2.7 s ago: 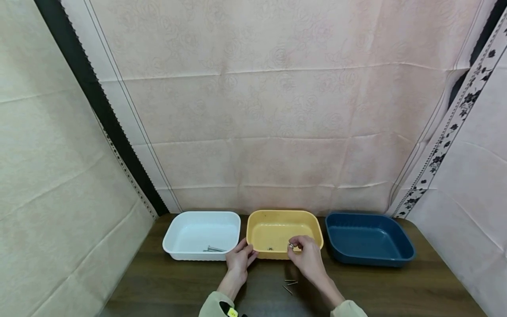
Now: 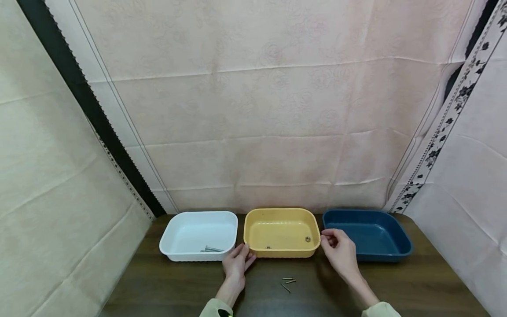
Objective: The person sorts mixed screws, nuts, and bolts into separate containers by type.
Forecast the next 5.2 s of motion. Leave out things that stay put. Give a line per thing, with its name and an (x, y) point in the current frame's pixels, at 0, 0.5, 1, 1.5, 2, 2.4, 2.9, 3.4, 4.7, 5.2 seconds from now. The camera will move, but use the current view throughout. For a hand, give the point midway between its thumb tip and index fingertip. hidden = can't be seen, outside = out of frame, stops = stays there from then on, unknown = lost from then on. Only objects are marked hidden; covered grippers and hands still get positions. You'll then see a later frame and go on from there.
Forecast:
thin metal screw: (285, 287) (285, 287) (285, 287) (285, 287) (285, 287) (285, 287) (286, 289) (287, 292) (309, 263) (325, 246)
left hand: (244, 244) (253, 262) (263, 272) (274, 277) (282, 283) (283, 285) (285, 286) (286, 290) (304, 263) (321, 247)
right hand: (321, 236) (353, 237) (393, 244) (417, 253) (411, 250) stops

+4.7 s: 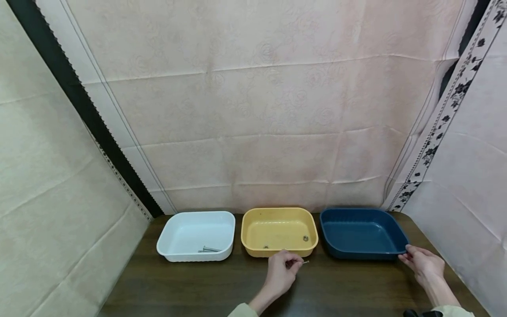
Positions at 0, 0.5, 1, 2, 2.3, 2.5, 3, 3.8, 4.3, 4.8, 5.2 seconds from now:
thin metal screw: (305, 262) (321, 246) (336, 239) (350, 245) hidden hidden hidden hidden hidden hidden hidden
left hand: (301, 263) (317, 246) (333, 239) (344, 238) (338, 234) (335, 235) (305, 253) (284, 273) (282, 274) (284, 274) (286, 276)

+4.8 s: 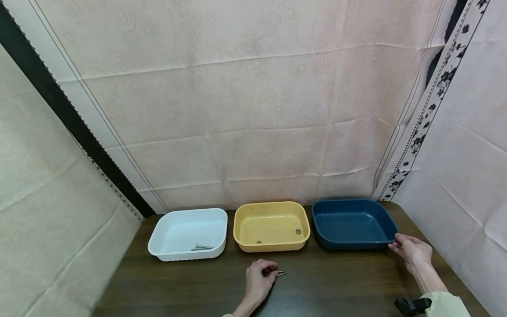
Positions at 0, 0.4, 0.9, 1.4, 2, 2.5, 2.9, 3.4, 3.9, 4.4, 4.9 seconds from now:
thin metal screw: (280, 271) (281, 271) (283, 272) (280, 270) (287, 260) (309, 239) (321, 230) (330, 227) (335, 225) (331, 230) (326, 235)
left hand: (276, 269) (278, 270) (278, 275) (277, 273) (284, 261) (306, 241) (319, 232) (327, 228) (333, 227) (335, 228) (316, 236)

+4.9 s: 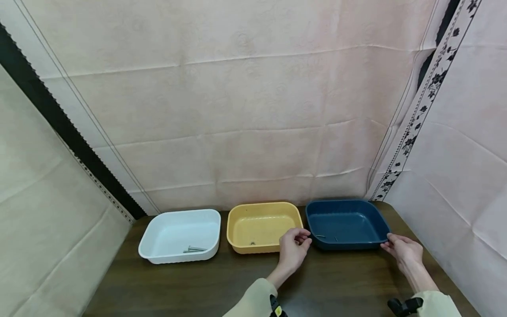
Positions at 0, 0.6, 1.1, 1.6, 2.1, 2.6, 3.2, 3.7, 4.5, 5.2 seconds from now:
thin metal screw: (277, 275) (277, 275) (277, 275) (277, 275) (277, 275) (276, 274) (278, 275) (291, 258) (316, 231) (329, 228)
left hand: (309, 237) (279, 259) (272, 265) (272, 270) (274, 274) (275, 275) (276, 276) (288, 259) (314, 233) (326, 229)

